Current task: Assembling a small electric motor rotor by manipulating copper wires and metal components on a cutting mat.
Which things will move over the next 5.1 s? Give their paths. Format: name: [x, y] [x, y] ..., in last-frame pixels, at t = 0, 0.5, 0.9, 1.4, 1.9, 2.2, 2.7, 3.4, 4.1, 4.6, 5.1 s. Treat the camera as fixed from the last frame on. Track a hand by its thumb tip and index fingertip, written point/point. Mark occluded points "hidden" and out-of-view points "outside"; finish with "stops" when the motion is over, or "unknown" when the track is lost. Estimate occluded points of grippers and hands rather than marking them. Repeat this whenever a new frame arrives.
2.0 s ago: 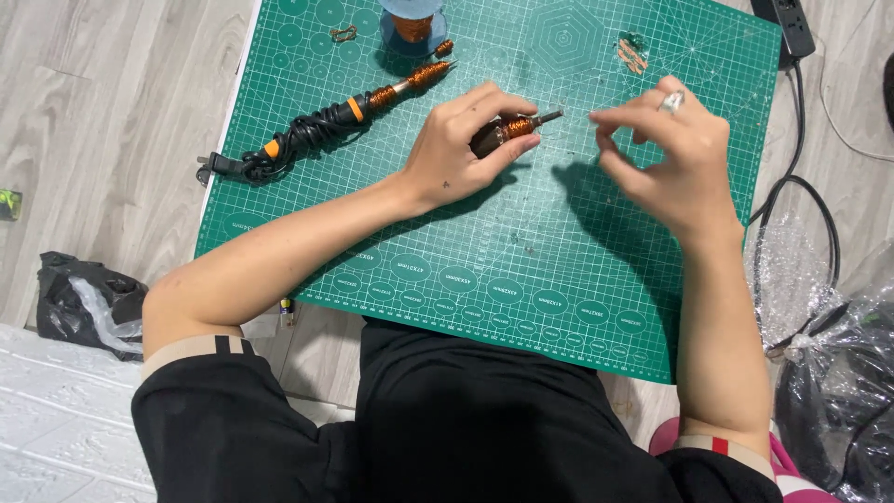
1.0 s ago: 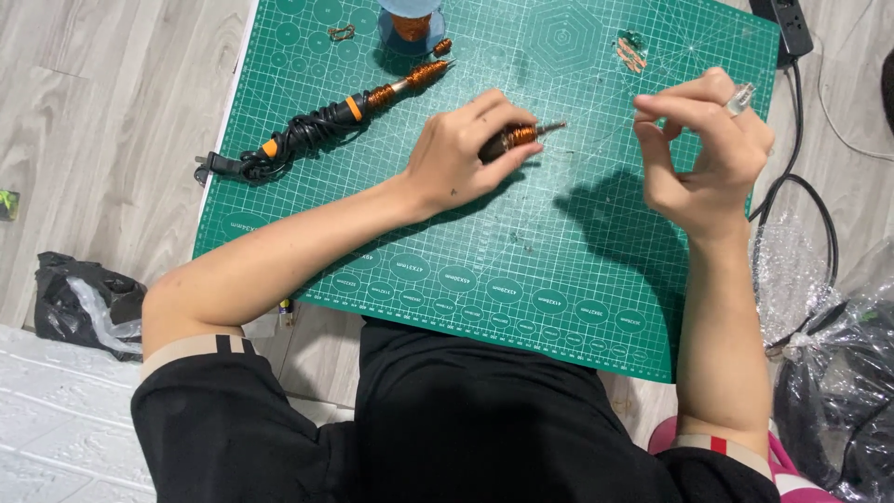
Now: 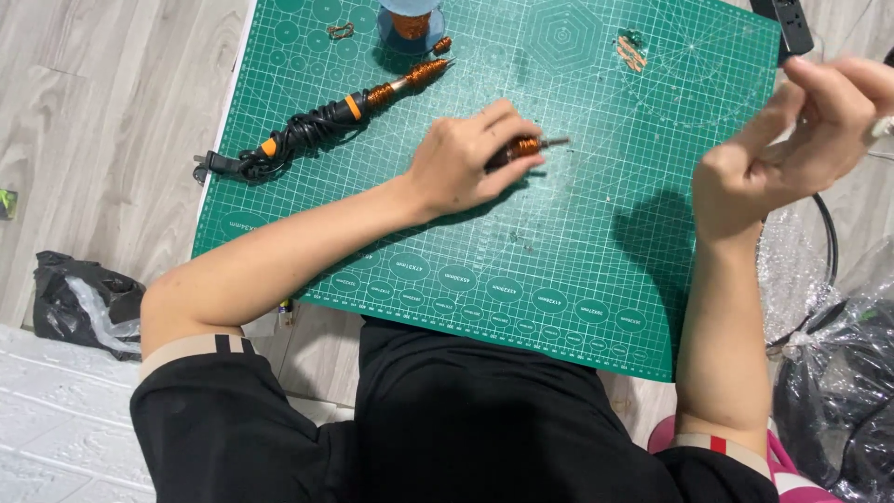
dark-handled tool wound with copper wire: [521, 148] [507, 141] [523, 169] [524, 165] [523, 157] [508, 115] [503, 122] [510, 127] [523, 160] stops
left hand: [540, 155]/[534, 134] [532, 155]/[530, 136] [535, 176]/[538, 160] [536, 175]/[539, 154] [540, 168]/[537, 146] [530, 127]/[525, 107] [527, 136]/[524, 115] [531, 140]/[533, 116] [540, 168]/[542, 150] [538, 170]/[545, 143] [534, 173]/[554, 140]
right hand: [801, 80]/[793, 63] [720, 89]/[723, 51] [705, 110]/[696, 40] [586, 170]/[576, 160] [611, 130]/[619, 130] [601, 160]/[601, 157] [630, 150]/[598, 135] [587, 146]/[580, 97] [565, 165]/[576, 134] [557, 167]/[564, 146] [546, 169]/[551, 149]

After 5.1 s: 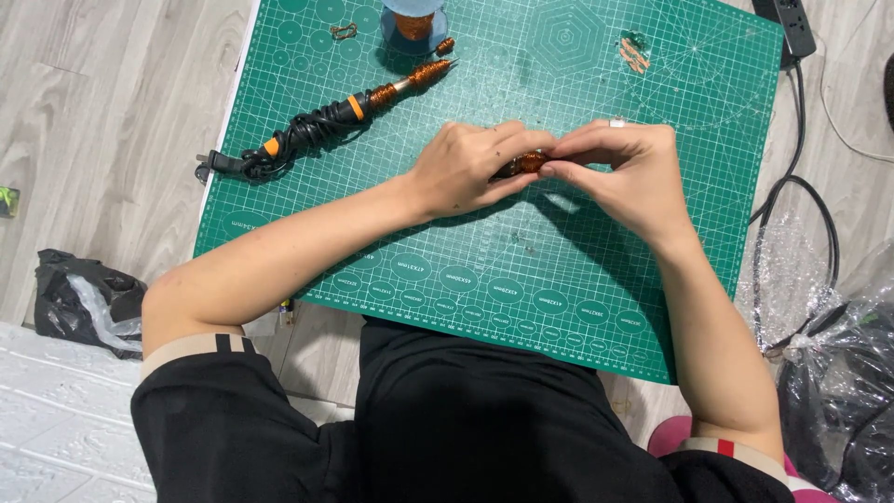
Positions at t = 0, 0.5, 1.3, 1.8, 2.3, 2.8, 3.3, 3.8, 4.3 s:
dark-handled tool wound with copper wire: [527, 162] [527, 163] [523, 147] [522, 143] [525, 157] [526, 154] [523, 147] stops
left hand: [536, 174]/[557, 141] [538, 171]/[548, 147] [537, 154]/[541, 133] [536, 150]/[537, 133] [540, 161]/[544, 145] [541, 161]/[545, 145] [536, 154]/[543, 139] [535, 144]/[540, 128] [534, 148]/[543, 131]
right hand: [548, 170]/[554, 150] [549, 169]/[562, 140] [584, 135]/[596, 116] [605, 128]/[599, 113] [566, 151]/[559, 148] [593, 139]/[590, 145] [598, 127]/[587, 140] [577, 149]/[570, 160] [549, 171]/[551, 161]

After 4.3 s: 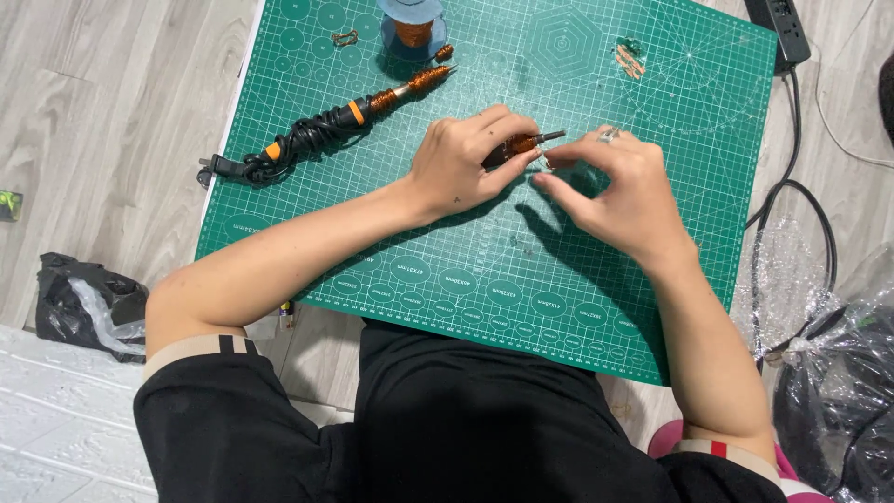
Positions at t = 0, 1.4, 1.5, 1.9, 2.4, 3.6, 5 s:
dark-handled tool wound with copper wire: [520, 144] [521, 166] [522, 171] [523, 181] [520, 171] [517, 145] [522, 186]
left hand: [531, 150]/[540, 133] [534, 166]/[530, 160] [534, 170]/[530, 167] [535, 187]/[535, 171] [534, 179]/[545, 160] [530, 152]/[533, 134] [535, 192]/[526, 179]
right hand: [546, 172]/[548, 163] [558, 136]/[556, 160] [556, 134]/[556, 160] [559, 135]/[566, 156] [546, 151]/[548, 160] [552, 159]/[540, 154] [549, 157]/[558, 173]

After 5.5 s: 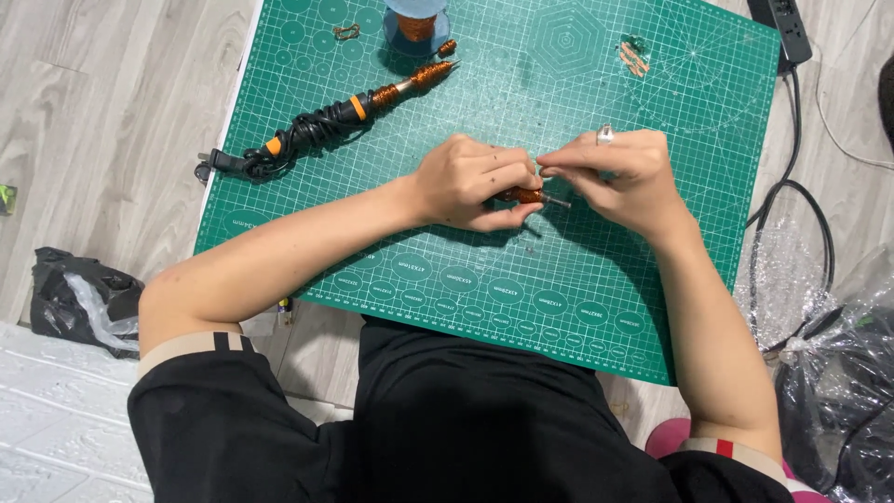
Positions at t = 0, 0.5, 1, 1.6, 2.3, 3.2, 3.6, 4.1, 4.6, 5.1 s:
dark-handled tool wound with copper wire: [524, 194] [523, 191] [517, 138] [515, 133] [519, 168] [523, 176] [525, 185] [526, 202] [516, 158] [511, 133]
left hand: [536, 201]/[531, 186] [537, 197]/[541, 179] [535, 143]/[534, 125] [529, 140]/[530, 121] [537, 174]/[543, 160] [538, 181]/[539, 171] [539, 191]/[540, 178] [539, 207]/[540, 192] [534, 169]/[536, 150] [527, 140]/[526, 124]
right hand: [550, 159]/[544, 167] [544, 157]/[537, 157] [542, 152]/[539, 151] [545, 154]/[547, 151] [557, 144]/[559, 139] [560, 158]/[571, 150] [566, 155]/[566, 147] [555, 155]/[555, 156] [540, 151]/[538, 150] [549, 169]/[546, 154]

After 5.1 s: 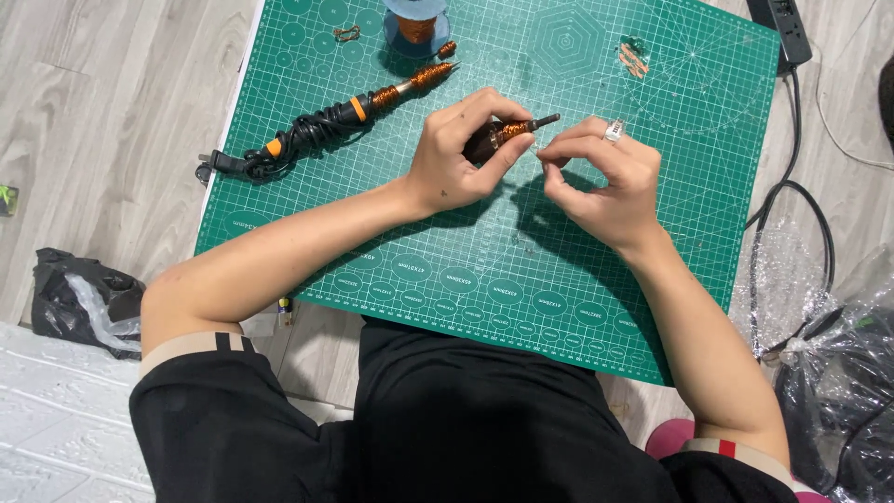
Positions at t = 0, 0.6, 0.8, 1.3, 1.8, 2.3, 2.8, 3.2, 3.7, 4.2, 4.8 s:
dark-handled tool wound with copper wire: [511, 131] [510, 129] [516, 132] [523, 158] [525, 173] [519, 132] stops
left hand: [527, 139]/[526, 122] [527, 135]/[533, 118] [530, 140]/[536, 122] [532, 164]/[535, 121] [540, 181]/[547, 159] [534, 138]/[529, 118] [534, 139]/[530, 118] [531, 137]/[524, 115] [529, 140]/[524, 121] [524, 135]/[522, 114] [523, 139]/[520, 115]
right hand: [549, 168]/[546, 153] [541, 179]/[534, 169] [543, 185]/[536, 174] [573, 174]/[527, 137] [591, 156]/[542, 147] [552, 154]/[543, 141] [540, 158]/[537, 139] [543, 167]/[533, 131] [555, 153]/[537, 142] [553, 151]/[548, 142] [555, 157]/[546, 152]

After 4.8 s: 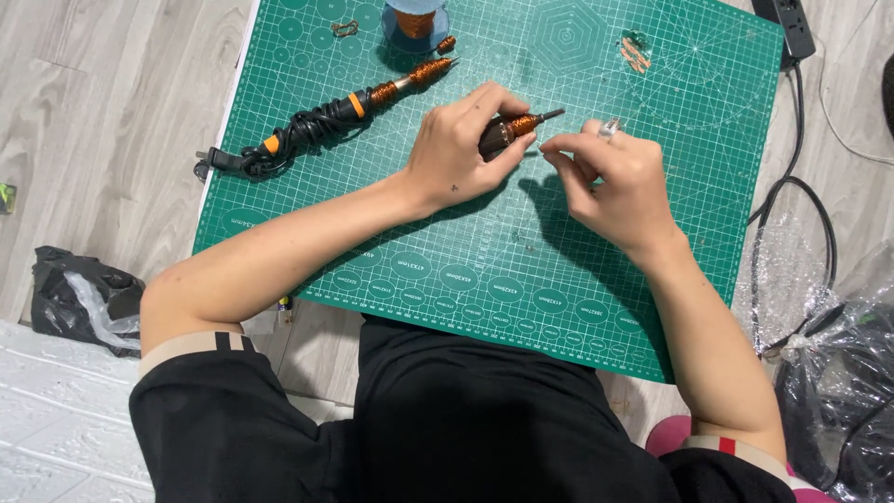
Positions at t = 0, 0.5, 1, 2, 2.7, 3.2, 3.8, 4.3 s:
dark-handled tool wound with copper wire: [517, 127] [527, 173] [522, 139] [525, 144] [522, 162] [522, 136] [509, 104] [529, 161]
left hand: [523, 137]/[520, 113] [534, 185]/[540, 152] [535, 147]/[537, 125] [540, 150]/[539, 132] [539, 172]/[548, 149] [528, 143]/[536, 124] [520, 114]/[526, 83] [533, 169]/[534, 142]
right hand: [556, 155]/[547, 150] [551, 148]/[557, 143] [556, 143]/[546, 159] [555, 148]/[552, 160] [556, 145]/[552, 150] [561, 146]/[550, 155] [570, 167]/[539, 150] [566, 156]/[543, 142]

